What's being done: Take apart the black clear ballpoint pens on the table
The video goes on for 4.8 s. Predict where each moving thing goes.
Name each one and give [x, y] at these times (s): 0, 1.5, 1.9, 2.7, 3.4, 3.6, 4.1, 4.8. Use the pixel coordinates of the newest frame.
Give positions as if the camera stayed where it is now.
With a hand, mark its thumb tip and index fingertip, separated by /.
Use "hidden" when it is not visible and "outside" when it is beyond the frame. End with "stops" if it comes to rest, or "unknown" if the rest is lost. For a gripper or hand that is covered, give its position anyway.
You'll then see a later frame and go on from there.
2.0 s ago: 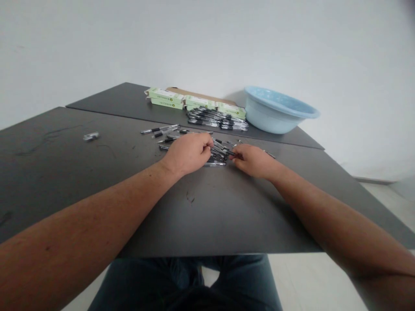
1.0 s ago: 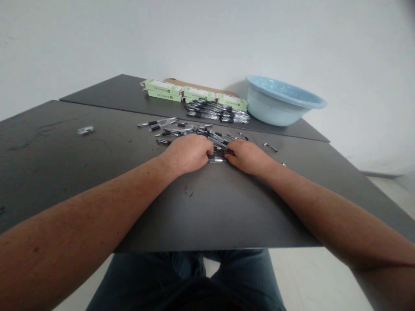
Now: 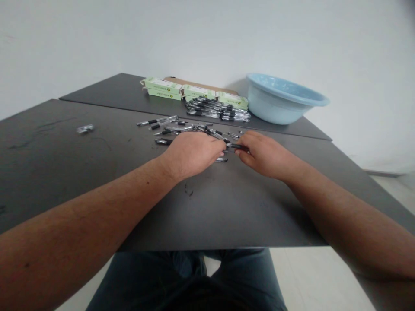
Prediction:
black clear ballpoint pen: [239, 147] [240, 149] [240, 149] [237, 154] [237, 157] stops
thin pen ink refill: [224, 144] [213, 128] [214, 128] [226, 151] hidden hidden hidden hidden
left hand: [221, 154]/[216, 153] [213, 122]/[207, 123] [213, 123]/[208, 123] [227, 156]/[226, 148] [223, 158]/[223, 162] stops
right hand: [237, 152]/[237, 152] [243, 154]/[237, 155] [243, 154]/[237, 155] [241, 160]/[237, 156] stops

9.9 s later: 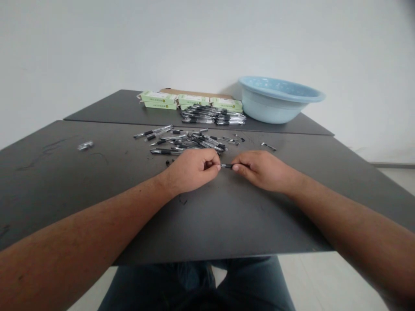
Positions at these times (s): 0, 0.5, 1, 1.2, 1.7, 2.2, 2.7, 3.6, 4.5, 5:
black clear ballpoint pen: [228, 166] [228, 167] [255, 138] [258, 136] [268, 126] [266, 127] [268, 127] [247, 148] [240, 151] [240, 154]
small silver pen tip: hidden hidden [243, 154] [243, 154] [243, 154] [243, 154] [243, 154] [242, 154] [230, 159] [227, 162]
left hand: [217, 167]/[216, 170] [217, 168]/[216, 171] [218, 165]/[220, 160] [216, 164]/[218, 159] [209, 156]/[210, 152] [199, 149]/[202, 145] [201, 151]/[204, 146] [202, 152]/[206, 148] [227, 166]/[234, 158] [228, 164]/[228, 162]
right hand: [234, 168]/[232, 171] [233, 170]/[231, 170] [253, 145]/[253, 146] [256, 143]/[256, 144] [265, 134]/[262, 132] [264, 135]/[260, 132] [265, 135]/[262, 132] [244, 155]/[243, 152] [232, 159]/[234, 159] [229, 164]/[235, 162]

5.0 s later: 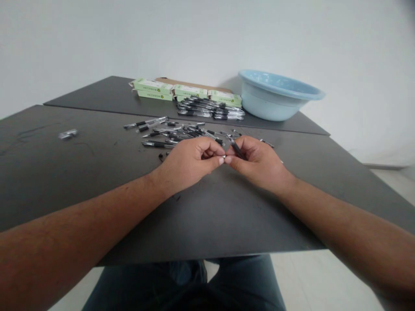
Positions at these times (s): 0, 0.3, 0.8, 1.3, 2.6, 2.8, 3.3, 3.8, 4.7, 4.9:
black clear ballpoint pen: [238, 150] [238, 152] [234, 150] [233, 151] [228, 155] [232, 156] [228, 156] [232, 157] [227, 158] [227, 158]
small silver pen tip: [224, 157] [224, 158] [219, 150] [218, 149] [220, 154] [220, 154] [220, 156] stops
left hand: [225, 160]/[224, 158] [225, 161]/[223, 158] [220, 154]/[217, 150] [218, 151]/[216, 148] [218, 156]/[218, 155] [218, 156]/[218, 155] [217, 157]/[218, 156] stops
right hand: [226, 160]/[232, 158] [226, 161]/[233, 159] [233, 157]/[232, 158] [239, 154]/[230, 153] [234, 158]/[230, 157] [234, 161]/[232, 154] [234, 159]/[233, 159] [233, 163]/[231, 158] stops

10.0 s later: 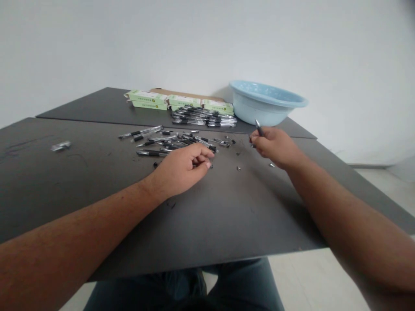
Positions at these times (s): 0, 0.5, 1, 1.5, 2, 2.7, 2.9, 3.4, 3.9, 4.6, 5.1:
black clear ballpoint pen: [260, 130] [233, 161] [228, 157] [227, 156] [227, 157] [224, 159] [224, 159] [222, 161] [220, 155] [231, 139] [206, 107]
clear pen cap with black clip: [252, 142] [217, 164] [206, 152] [208, 155] [208, 155] [208, 159] [208, 160] [209, 161] [202, 153] [215, 133] hidden
small silver pen tip: [257, 123] [229, 155] [218, 156] hidden hidden hidden hidden hidden hidden hidden hidden
left hand: [209, 166]/[212, 158] [213, 170]/[219, 165] [203, 154]/[206, 148] [206, 158]/[209, 152] [206, 157]/[209, 152] [209, 162]/[213, 156] [210, 162]/[214, 157] [210, 162]/[214, 157] [206, 155]/[206, 154] [200, 149]/[198, 141] [202, 158]/[203, 149]
right hand: [252, 138]/[252, 144] [220, 168]/[224, 167] [235, 155]/[232, 159] [235, 156]/[232, 159] [236, 155]/[234, 159] [233, 159]/[230, 161] [232, 160]/[229, 162] [230, 159]/[227, 162] [232, 161]/[230, 157] [242, 143]/[238, 142] [207, 110]/[210, 106]

